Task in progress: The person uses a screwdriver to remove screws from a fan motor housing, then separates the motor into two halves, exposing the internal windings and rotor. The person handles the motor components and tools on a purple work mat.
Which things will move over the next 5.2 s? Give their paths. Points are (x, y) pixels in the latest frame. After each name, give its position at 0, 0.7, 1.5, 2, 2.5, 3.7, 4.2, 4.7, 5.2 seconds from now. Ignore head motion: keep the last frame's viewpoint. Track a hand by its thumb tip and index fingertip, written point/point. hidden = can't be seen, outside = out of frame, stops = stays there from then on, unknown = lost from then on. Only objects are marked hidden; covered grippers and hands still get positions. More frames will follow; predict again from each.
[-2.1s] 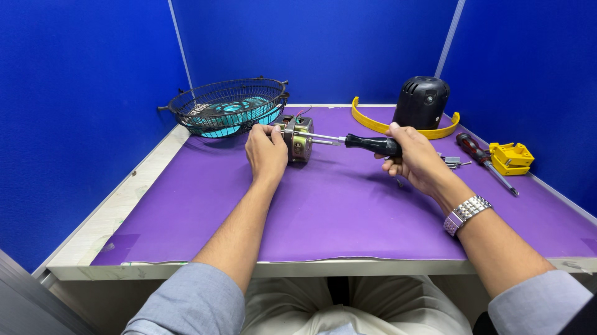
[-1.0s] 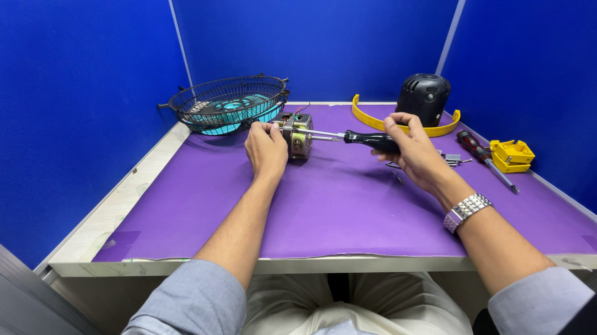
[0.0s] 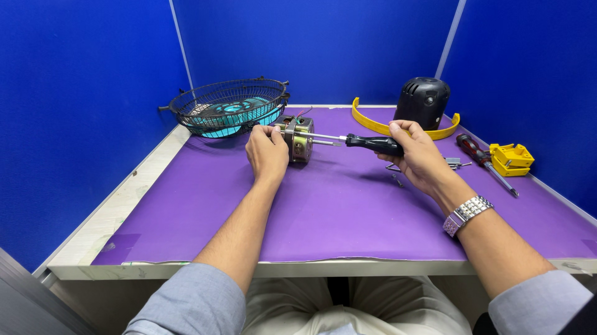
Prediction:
black-handled screwdriver: (357, 141) (358, 135) (358, 138) (358, 138) (359, 139) (370, 134) (384, 132) (387, 134) (390, 134)
long silver screw: hidden hidden (289, 131) (294, 133) (295, 134) (304, 127) (355, 141) (393, 166) hidden
left hand: (275, 128)/(273, 134) (276, 128)/(273, 134) (269, 124)/(268, 131) (375, 184)/(369, 180) (391, 178)/(390, 172) (305, 138)/(302, 131) (349, 142)/(349, 139) (399, 176)/(385, 162) (414, 169)/(383, 151)
right hand: (391, 126)/(389, 123) (389, 132)/(394, 118) (387, 134)/(390, 122) (388, 133)/(391, 122) (389, 133)/(392, 122) (401, 129)/(405, 120) (414, 128)/(416, 128) (419, 130)/(421, 131) (420, 129)/(421, 130)

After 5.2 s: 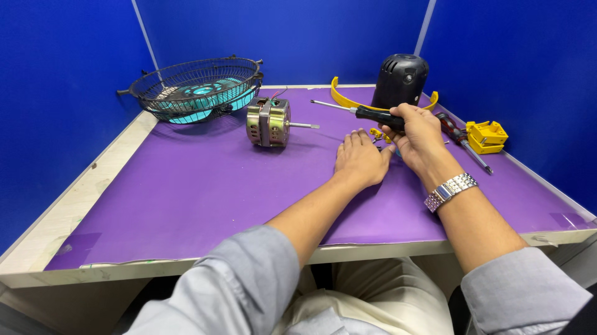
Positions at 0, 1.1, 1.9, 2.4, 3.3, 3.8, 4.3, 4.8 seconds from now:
black-handled screwdriver: (365, 114) (357, 110) (341, 113) (341, 116) (341, 118) stops
metal fan motor: (269, 122) (263, 103) (276, 118) stops
left hand: (389, 149)/(359, 131) (283, 119)/(241, 106) (295, 125)/(256, 111) (263, 116)/(264, 105) (262, 112)/(261, 110) stops
right hand: (395, 107)/(396, 108) (389, 106)/(395, 105) (374, 104)/(377, 97) (373, 107)/(377, 102) (372, 109)/(378, 103) (373, 109)/(378, 106) (373, 110)/(378, 106) (372, 106)/(375, 111)

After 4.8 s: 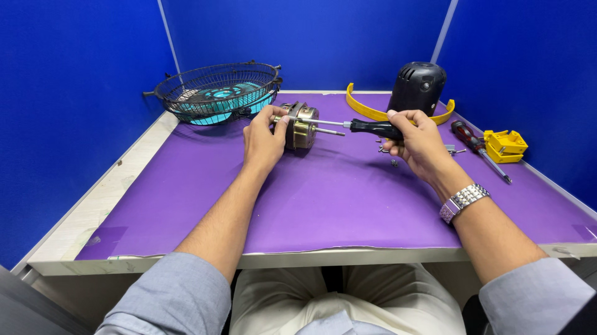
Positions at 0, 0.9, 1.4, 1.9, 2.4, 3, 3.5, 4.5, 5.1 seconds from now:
black-handled screwdriver: (359, 127) (357, 126) (359, 122) (359, 126) (359, 125) (358, 130) (354, 133) (353, 132) (358, 141)
left hand: (285, 118)/(284, 114) (284, 117)/(281, 113) (286, 119)/(283, 116) (288, 130)/(283, 112) (287, 129)/(284, 114) (315, 141)/(284, 109) (311, 137)/(285, 109) (311, 137)/(286, 113) (285, 119)/(285, 114)
right hand: (392, 112)/(394, 117) (391, 111)/(388, 116) (393, 115)/(394, 105) (390, 116)/(386, 121) (388, 125)/(388, 112) (393, 117)/(378, 132) (383, 127)/(377, 135) (375, 150)/(362, 130) (378, 134)/(368, 152)

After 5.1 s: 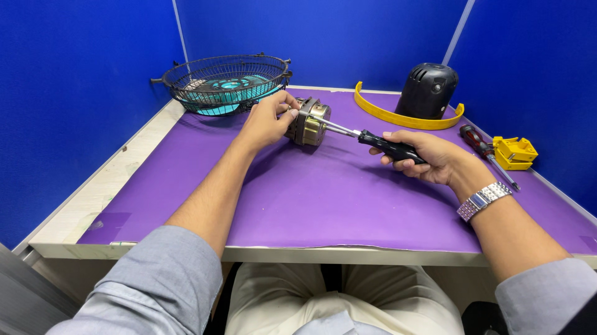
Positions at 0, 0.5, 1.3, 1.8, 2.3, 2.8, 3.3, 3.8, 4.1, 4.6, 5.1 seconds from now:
black-handled screwdriver: (368, 139) (366, 135) (364, 130) (367, 119) stops
right hand: (388, 133)/(377, 151) (381, 143)/(378, 150) (395, 122)/(390, 136) (405, 103)/(397, 119) (406, 110)/(402, 120) (409, 107)/(398, 121) (408, 107)/(400, 119) (402, 114)/(404, 117) (411, 111)/(407, 117) (415, 109)/(406, 118) (408, 124)/(412, 113)

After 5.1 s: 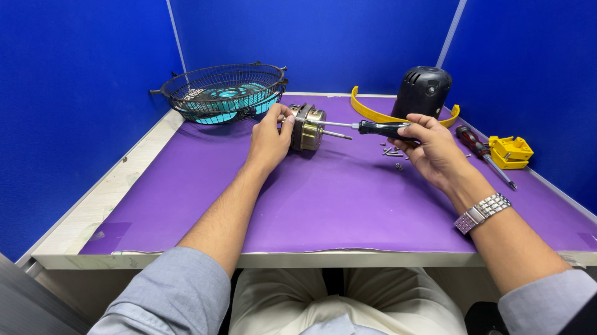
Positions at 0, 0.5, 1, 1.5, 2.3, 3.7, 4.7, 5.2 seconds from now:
right hand: (405, 129)/(408, 118) (410, 124)/(409, 117) (405, 121)/(407, 117) (403, 123)/(405, 117) (411, 113)/(407, 112) (401, 131)/(410, 104) (401, 127)/(400, 125) (401, 123)/(398, 118)

